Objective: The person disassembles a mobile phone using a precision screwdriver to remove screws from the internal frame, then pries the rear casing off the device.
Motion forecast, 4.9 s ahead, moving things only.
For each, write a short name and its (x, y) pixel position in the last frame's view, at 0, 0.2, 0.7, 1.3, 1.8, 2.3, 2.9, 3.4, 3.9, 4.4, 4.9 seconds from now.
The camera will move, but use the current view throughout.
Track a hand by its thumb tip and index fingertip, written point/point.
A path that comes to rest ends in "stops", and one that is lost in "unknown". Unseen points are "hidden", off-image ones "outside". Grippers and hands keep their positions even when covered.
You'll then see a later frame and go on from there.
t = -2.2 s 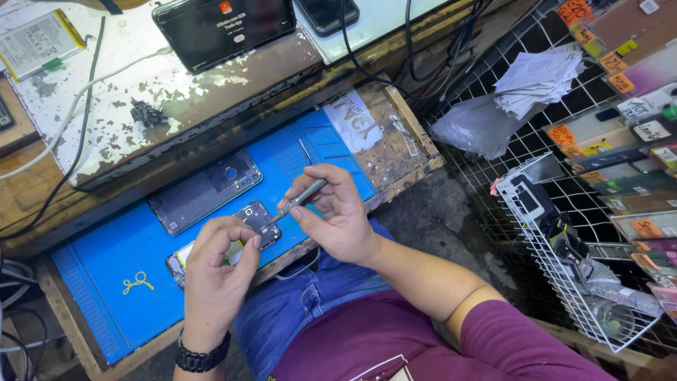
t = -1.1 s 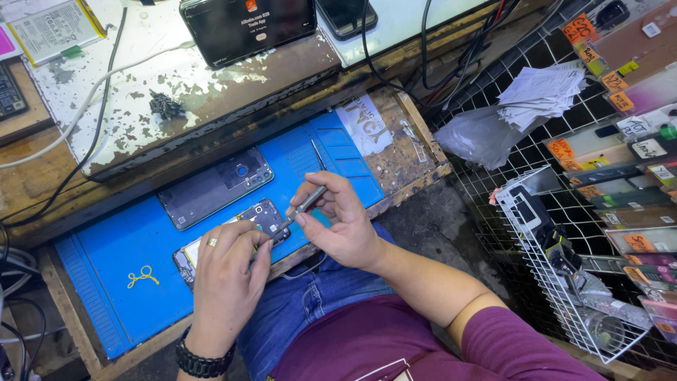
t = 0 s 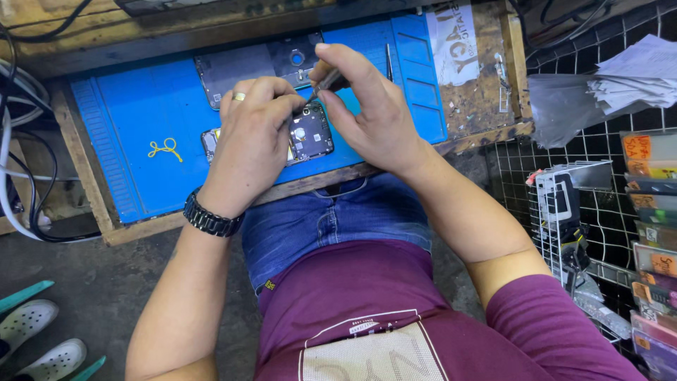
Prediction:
silver precision screwdriver: (325, 84) (321, 82) (309, 88) hidden hidden hidden (388, 77) (394, 95) stops
left hand: (289, 117)/(304, 105) (286, 117)/(303, 102) (286, 118)/(300, 103) (288, 150)/(279, 115) (286, 150)/(277, 116) (283, 150)/(274, 116) (249, 134)/(240, 116) (218, 105)/(218, 99) (224, 107)/(223, 106) (222, 105)/(220, 111) (263, 122)/(255, 128)
right hand: (322, 94)/(325, 47) (320, 92)/(315, 47) (312, 98)/(303, 75) (298, 86)/(316, 80) (303, 92)/(314, 84) (306, 94)/(309, 83) (387, 83)/(397, 75) (393, 99)/(400, 91) stops

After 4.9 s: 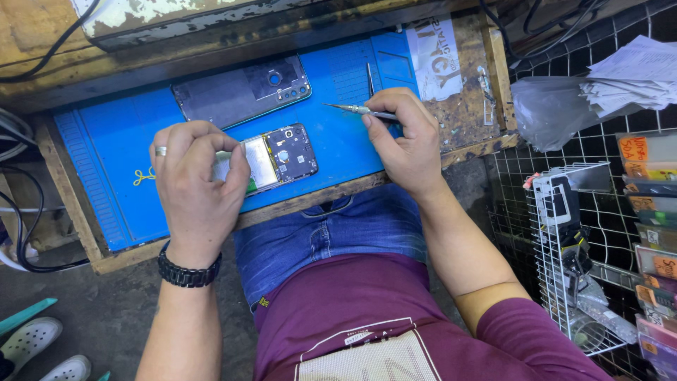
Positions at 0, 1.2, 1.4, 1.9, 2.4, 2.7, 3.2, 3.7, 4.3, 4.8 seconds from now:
silver precision screwdriver: (368, 111) (335, 152) (336, 161) stops
left hand: (241, 148)/(232, 154) (279, 165)/(275, 162) (279, 166)/(276, 162) (286, 168)/(280, 163) (289, 171)/(283, 165) (292, 172)/(284, 165) stops
right hand: (368, 117)/(373, 106) (338, 161)/(341, 151) (338, 165)/(342, 155) stops

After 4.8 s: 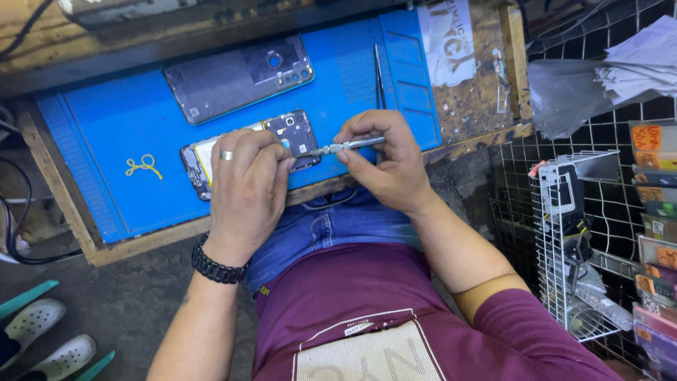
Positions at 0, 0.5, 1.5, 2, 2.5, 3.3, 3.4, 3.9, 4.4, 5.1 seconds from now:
silver precision screwdriver: (342, 147) (340, 126) (328, 96) (334, 95) (338, 91) (340, 88) (341, 88) (339, 91) stops
left hand: (292, 163)/(284, 155) (285, 156)/(280, 148) (284, 129)/(295, 117) (301, 127)/(297, 117) (298, 123)/(293, 117) (297, 121)/(291, 120) (296, 122)/(291, 120) (287, 124)/(294, 123) stops
right hand: (342, 157)/(356, 129) (334, 138)/(360, 103) (319, 106)/(338, 68) (322, 106)/(344, 69) (326, 104)/(350, 64) (328, 99)/(354, 60) (329, 99)/(354, 61) (326, 101)/(349, 64) (324, 102)/(345, 66) (324, 103)/(344, 70)

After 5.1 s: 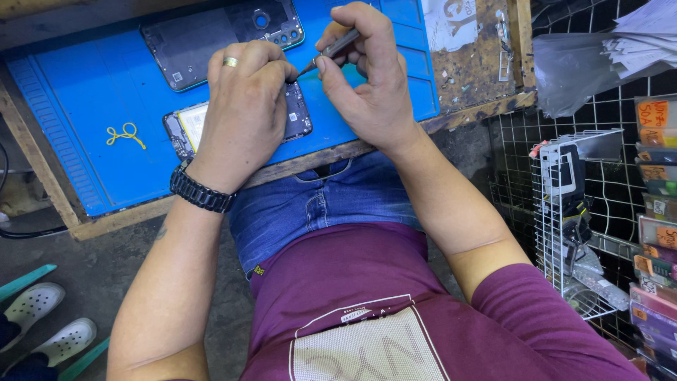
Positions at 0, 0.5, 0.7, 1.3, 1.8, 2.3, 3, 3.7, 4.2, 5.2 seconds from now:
silver precision screwdriver: (331, 50) (330, 55) (328, 60) (324, 64) (320, 64) hidden hidden hidden hidden (359, 53)
left hand: (281, 89)/(289, 83) (283, 88)/(290, 82) (284, 89)/(291, 83) (283, 90)/(291, 82) (284, 90)/(290, 83) (284, 93)/(288, 87) (277, 117)/(272, 93) (289, 130)/(269, 78) (287, 131)/(271, 86) (264, 123)/(248, 90)
right hand: (320, 63)/(341, 20) (319, 66)/(339, 23) (318, 69)/(333, 26) (314, 72)/(328, 33) (319, 76)/(324, 58) (298, 75)/(334, 65) (295, 52)/(301, 24) (300, 60)/(304, 45) (298, 57)/(307, 46) (352, 60)/(361, 50)

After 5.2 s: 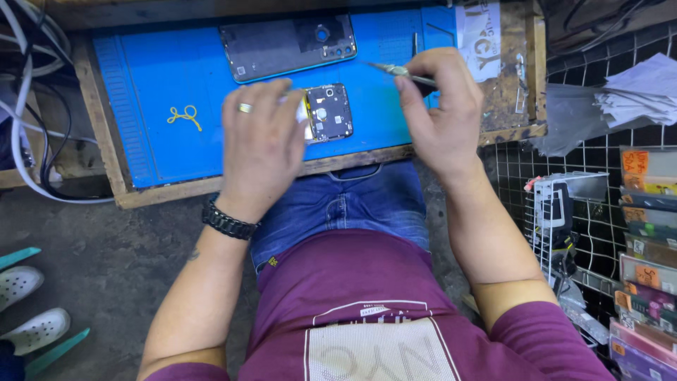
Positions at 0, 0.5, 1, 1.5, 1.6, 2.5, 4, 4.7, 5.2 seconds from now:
silver precision screwdriver: (405, 73) (404, 94) (399, 90) (409, 83) (412, 87) (418, 119) (366, 109) hidden hidden
left hand: (305, 124)/(298, 93) (246, 82)/(245, 78) (226, 81)/(231, 80) (260, 78)/(258, 82) (289, 88)/(287, 91) (344, 122)/(341, 128) (321, 141)/(345, 118) (288, 135)/(281, 102) (298, 143)/(286, 105)
right hand: (397, 78)/(408, 71) (399, 95)/(409, 91) (398, 93)/(407, 89) (407, 93)/(417, 93) (411, 95)/(429, 93) (404, 129)/(463, 101) (361, 119)/(369, 97) (351, 117)/(373, 100) (352, 116)/(367, 105)

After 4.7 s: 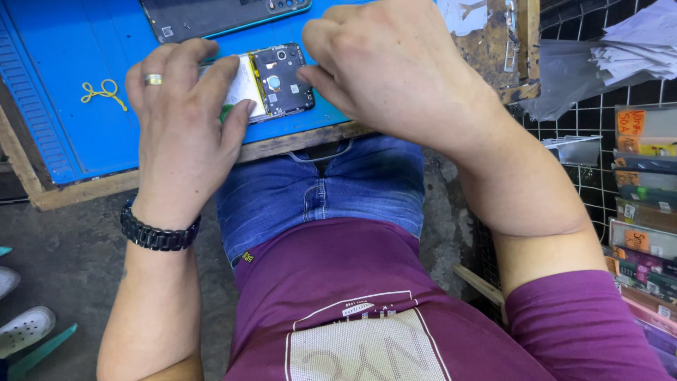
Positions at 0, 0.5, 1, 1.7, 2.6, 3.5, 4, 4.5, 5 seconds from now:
silver precision screwdriver: hidden hidden hidden (358, 34) (373, 42) (376, 40) (376, 39) (347, 45) (307, 39)
left hand: (245, 109)/(232, 69) (260, 118)/(239, 72) (262, 116)/(242, 72) (184, 65)/(177, 39) (169, 52)/(168, 51) (284, 71)/(279, 78) (288, 77)/(276, 83) (284, 90)/(286, 83) (263, 91)/(283, 71)
right hand: (312, 83)/(336, 59) (314, 81)/(330, 67) (308, 81)/(319, 66) (365, 47)/(370, 34) (371, 49)/(383, 38) (368, 54)/outside (365, 54)/outside (332, 59)/(371, 6) (302, 54)/(305, 7)

